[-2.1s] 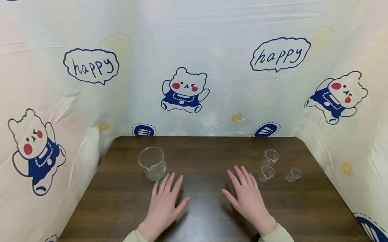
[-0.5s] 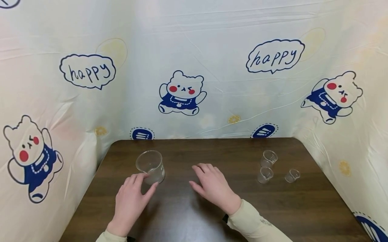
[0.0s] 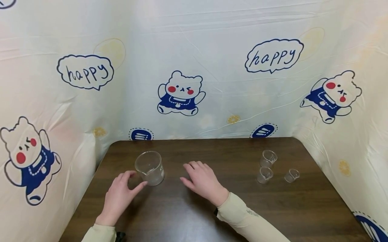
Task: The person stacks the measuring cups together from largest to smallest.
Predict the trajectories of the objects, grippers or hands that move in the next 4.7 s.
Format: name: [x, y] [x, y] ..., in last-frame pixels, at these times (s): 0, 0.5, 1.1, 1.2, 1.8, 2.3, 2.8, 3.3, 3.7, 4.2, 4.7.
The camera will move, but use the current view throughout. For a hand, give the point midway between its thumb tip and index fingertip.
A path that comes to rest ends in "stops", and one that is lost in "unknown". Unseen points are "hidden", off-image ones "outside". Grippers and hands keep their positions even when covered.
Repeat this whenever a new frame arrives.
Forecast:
large glass beaker: [150, 168] [150, 168] [150, 168] [150, 168] [150, 168] [153, 169] [161, 170] [172, 172] [179, 175] [192, 179] [202, 182]
left hand: [135, 179] [136, 173] [139, 169] [139, 168] [139, 168] [141, 169] [150, 170] [161, 172] [168, 176] [181, 179] [192, 182]
right hand: [177, 172] [163, 170] [156, 169] [155, 168] [151, 169] [153, 169] [161, 170] [172, 172] [179, 175] [191, 179] [202, 182]

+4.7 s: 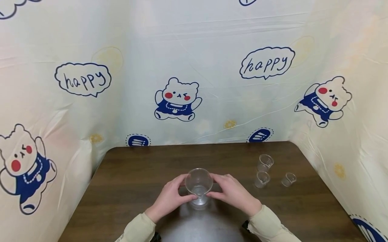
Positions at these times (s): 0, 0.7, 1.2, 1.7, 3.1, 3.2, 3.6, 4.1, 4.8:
large glass beaker: [199, 187] [204, 189] stops
left hand: [189, 187] [195, 190] [195, 191] [198, 190] stops
right hand: [199, 187] [206, 190] [206, 191] [207, 191] [223, 187] [226, 185] [236, 177] [250, 165] [259, 161]

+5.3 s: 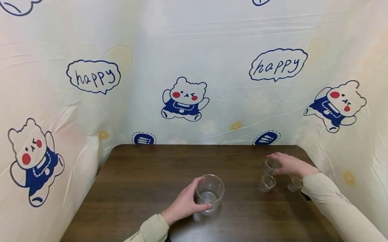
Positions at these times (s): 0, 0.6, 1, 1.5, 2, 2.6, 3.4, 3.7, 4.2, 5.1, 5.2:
medium glass beaker: [271, 167] [271, 167] [270, 167] [270, 167] [271, 166] [272, 165] [266, 165] [263, 165] [260, 168] [251, 171] [249, 172]
right hand: [265, 166] [266, 166] [265, 167] [266, 167] [266, 166] [267, 163] [260, 161] [257, 162] [254, 165] [244, 167] [243, 167]

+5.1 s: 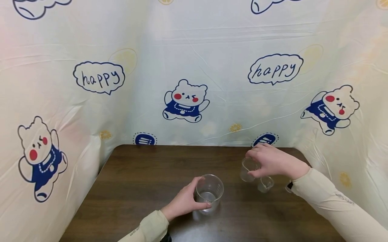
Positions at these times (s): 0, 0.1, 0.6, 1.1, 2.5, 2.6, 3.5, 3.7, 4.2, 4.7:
medium glass beaker: [249, 169] [247, 169] [240, 170] [235, 171] [220, 174] [219, 175] [213, 182] [213, 183] [211, 186] [210, 189]
right hand: [243, 167] [241, 166] [234, 167] [228, 168] [212, 174] [211, 175] [206, 182] [205, 184] [203, 186] [203, 189]

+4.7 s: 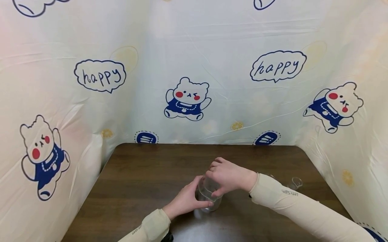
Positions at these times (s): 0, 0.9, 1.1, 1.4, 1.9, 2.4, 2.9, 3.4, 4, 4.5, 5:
medium glass beaker: [212, 188] [210, 191] [209, 191] stops
right hand: [205, 188] [203, 190] [203, 190] [202, 191] [203, 193] [203, 195] [204, 195] [203, 195] [203, 190] [203, 186] [216, 182]

